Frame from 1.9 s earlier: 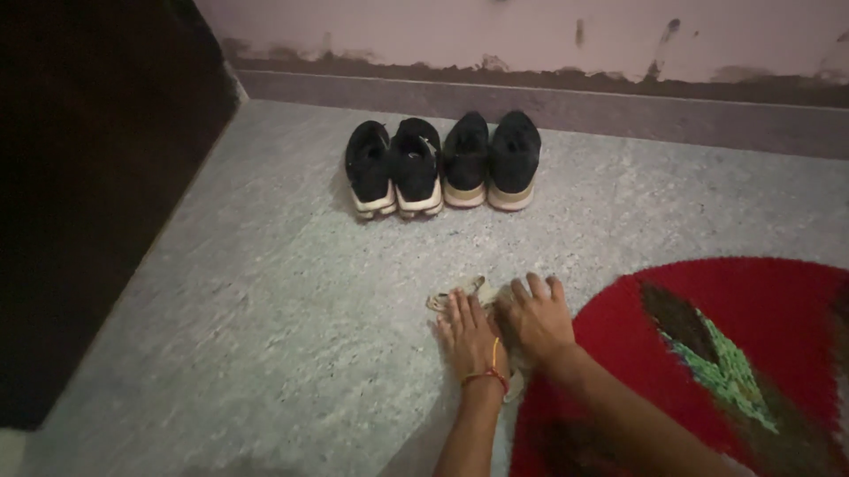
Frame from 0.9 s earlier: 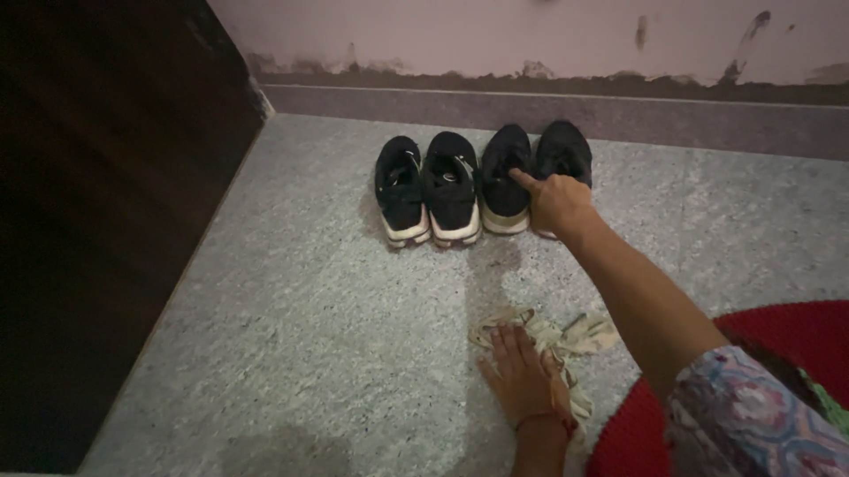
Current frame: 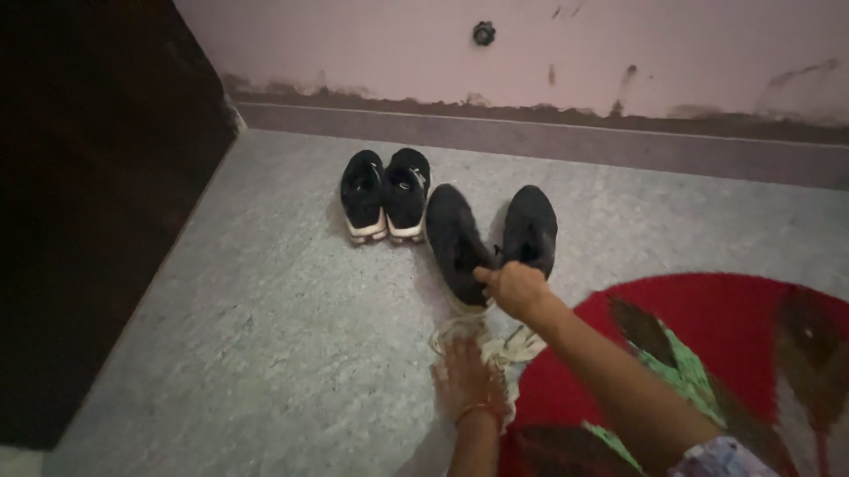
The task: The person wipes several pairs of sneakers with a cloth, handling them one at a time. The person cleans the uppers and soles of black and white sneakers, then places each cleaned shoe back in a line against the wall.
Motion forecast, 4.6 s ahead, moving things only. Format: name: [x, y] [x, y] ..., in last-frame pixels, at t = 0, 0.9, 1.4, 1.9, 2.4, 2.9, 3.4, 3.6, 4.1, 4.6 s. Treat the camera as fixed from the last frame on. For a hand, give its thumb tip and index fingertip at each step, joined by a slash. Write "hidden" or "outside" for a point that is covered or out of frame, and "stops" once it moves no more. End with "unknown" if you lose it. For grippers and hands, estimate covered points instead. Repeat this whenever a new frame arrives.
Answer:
beige cloth: [499, 350] outside [474, 376] [464, 403] [562, 388] [503, 444] [536, 401] [520, 435] [500, 409] [507, 462]
black sneaker with beige sole: [529, 236] [442, 465] [442, 465] [442, 465] outside outside outside outside outside outside
black sneaker with beige sole: [458, 248] outside stops
left hand: [492, 366]/[469, 339] outside/[461, 462] [421, 373]/[427, 354] [428, 381]/[434, 369] [494, 449]/[491, 407] [482, 462]/[471, 425] [473, 384]/[482, 405] [474, 386]/[491, 400] [467, 372]/[505, 406] [419, 357]/[456, 382]
right hand: [485, 291]/[478, 274] outside [496, 410]/[488, 361] [464, 467]/[473, 407] [571, 409]/[573, 404] outside/[518, 465] outside/[527, 415] outside [532, 464]/[530, 413] outside

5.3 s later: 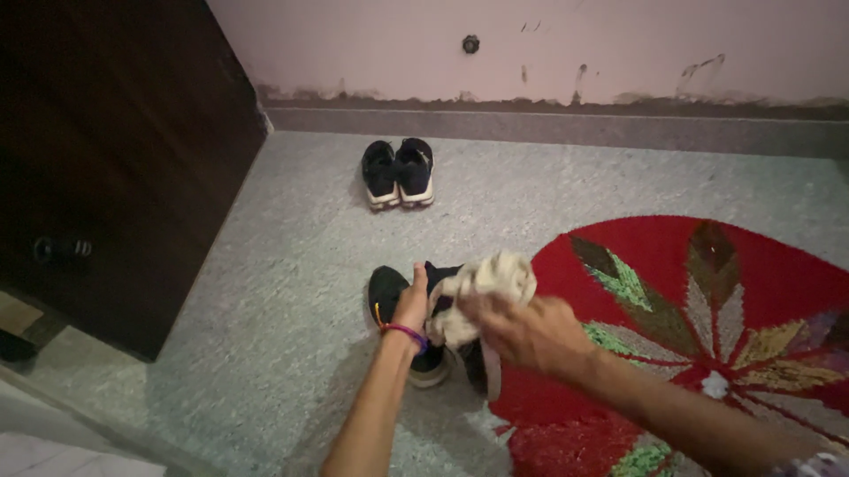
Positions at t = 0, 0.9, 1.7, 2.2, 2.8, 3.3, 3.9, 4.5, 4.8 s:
beige cloth: [486, 289] [476, 332] [546, 414] [543, 323] [550, 343] [531, 366] [504, 342] [445, 377] [537, 335]
black sneaker with beige sole: [475, 342] [501, 346] [504, 376] [495, 376] [498, 370] [491, 374] [490, 383] [535, 358] [488, 368]
left hand: [414, 268]/[437, 285] [457, 281]/[474, 304] [486, 388]/[471, 398] [473, 441]/[463, 404] [488, 431]/[479, 394] [504, 408]/[500, 395] [496, 375]/[484, 390] [517, 400]/[517, 381] [517, 406]/[510, 394]
right hand: [499, 339]/[472, 310] [506, 326]/[499, 306] [544, 476]/[520, 435] [525, 355]/[537, 329] [549, 328]/[565, 319] [528, 362]/[544, 335] [509, 367]/[502, 343] [470, 380]/[440, 370] [537, 335]/[513, 321]

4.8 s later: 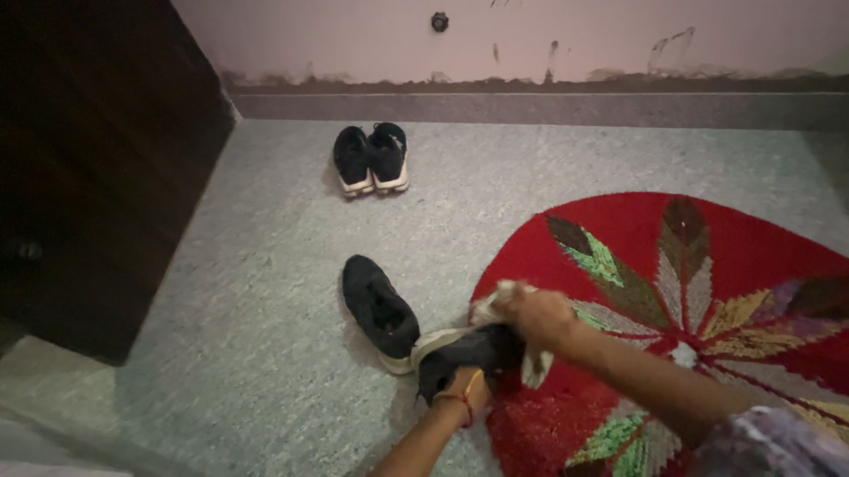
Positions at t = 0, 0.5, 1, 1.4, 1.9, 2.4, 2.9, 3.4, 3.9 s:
beige cloth: [517, 318] [470, 308] [457, 362] [452, 362] [530, 272] [533, 296] stops
black sneaker with beige sole: [472, 354] [470, 353] [489, 339] [476, 347] [475, 360] [476, 341] [487, 289] [461, 313] [470, 322]
left hand: [504, 389]/[496, 377] [451, 335]/[438, 325] [425, 360]/[420, 350] [440, 383]/[427, 380] [453, 374]/[430, 389] [443, 363]/[438, 355] [420, 320]/[433, 295] [434, 337]/[431, 299] [452, 373]/[455, 338]
right hand: [520, 318]/[495, 305] [483, 333]/[479, 300] [448, 376]/[450, 372] [472, 390]/[459, 385] [521, 313]/[505, 268] [500, 308]/[497, 333] [558, 215]/[525, 261] [510, 300]/[503, 293] [463, 375]/[497, 315]

